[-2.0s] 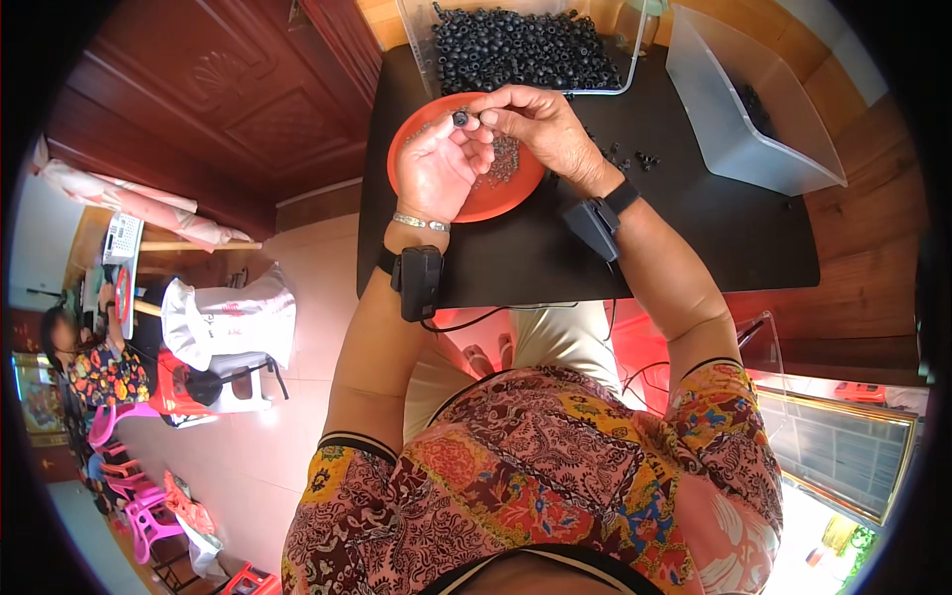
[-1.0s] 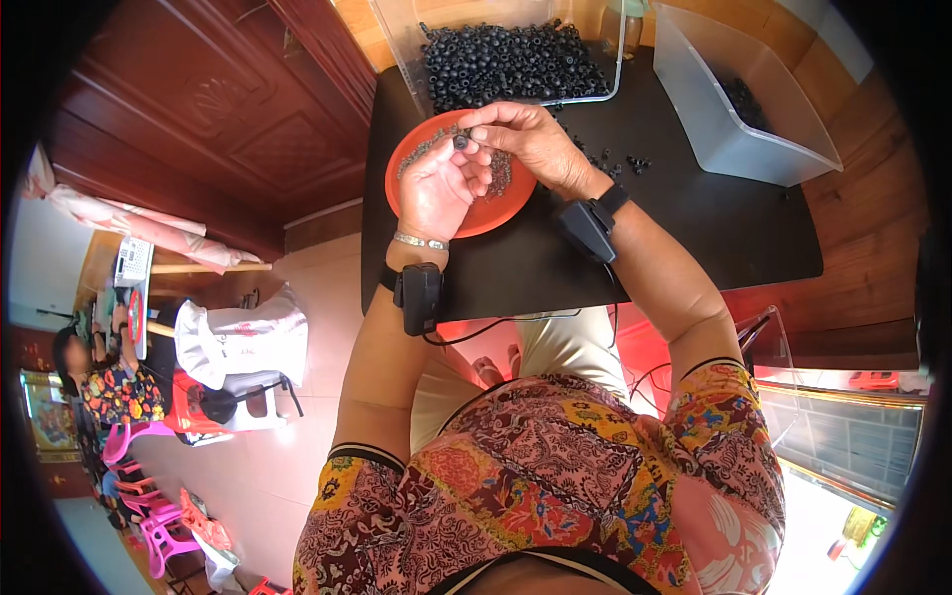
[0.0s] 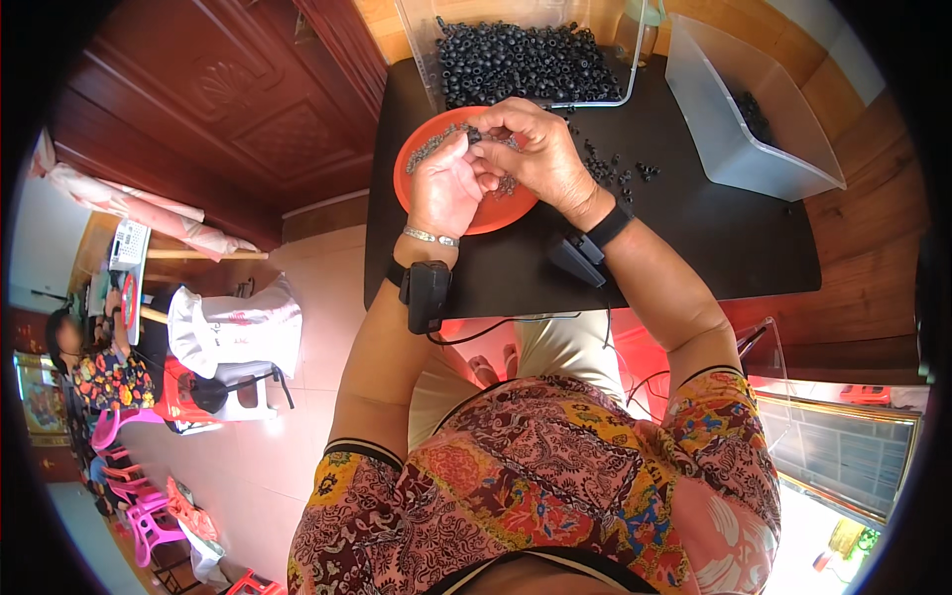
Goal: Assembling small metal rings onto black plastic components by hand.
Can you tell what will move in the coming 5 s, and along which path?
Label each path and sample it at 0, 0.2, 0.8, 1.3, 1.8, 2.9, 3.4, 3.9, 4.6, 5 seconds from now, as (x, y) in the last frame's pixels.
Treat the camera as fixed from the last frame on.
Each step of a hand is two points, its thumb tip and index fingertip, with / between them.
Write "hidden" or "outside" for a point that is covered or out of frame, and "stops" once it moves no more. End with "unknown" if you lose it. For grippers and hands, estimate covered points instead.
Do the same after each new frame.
round black plastic cap: (473, 135) (473, 135) (475, 137) (477, 139) (483, 141) hidden (475, 140) (475, 141) (688, 17) hidden
right hand: (482, 146)/(477, 127) (485, 148)/(480, 124) (482, 150)/(475, 122) (482, 151)/(481, 125) (485, 134)/(483, 132) (482, 144)/(483, 129) (480, 150)/(477, 129) (480, 153)/(472, 131) (677, 20)/(687, 7) (631, 88)/(629, 71)

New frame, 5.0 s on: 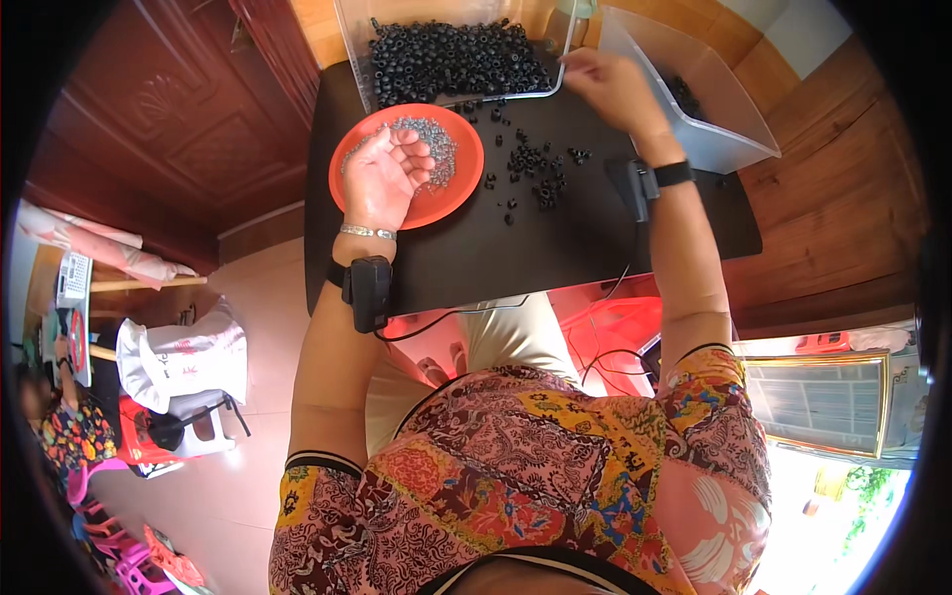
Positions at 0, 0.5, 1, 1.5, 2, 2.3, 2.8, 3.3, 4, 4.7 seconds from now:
round black plastic cap: hidden hidden hidden (488, 103) (422, 125) (412, 135) (417, 132) (419, 133) (368, 126) (412, 132)
left hand: (382, 129)/(408, 139) (383, 129)/(410, 139) (381, 129)/(407, 138) (384, 131)/(410, 138) (401, 130)/(424, 132) (398, 131)/(419, 129) (401, 133)/(418, 129) (406, 134)/(422, 129) (357, 128)/(374, 127) (397, 131)/(420, 135)
right hand: (567, 77)/(565, 61) (497, 115)/(502, 109) (486, 113)/(474, 104) (500, 115)/(496, 101) (433, 136)/(433, 115) (426, 144)/(420, 123) (427, 142)/(418, 121) (428, 143)/(419, 123) (424, 193)/(417, 187) (418, 122)/(421, 122)

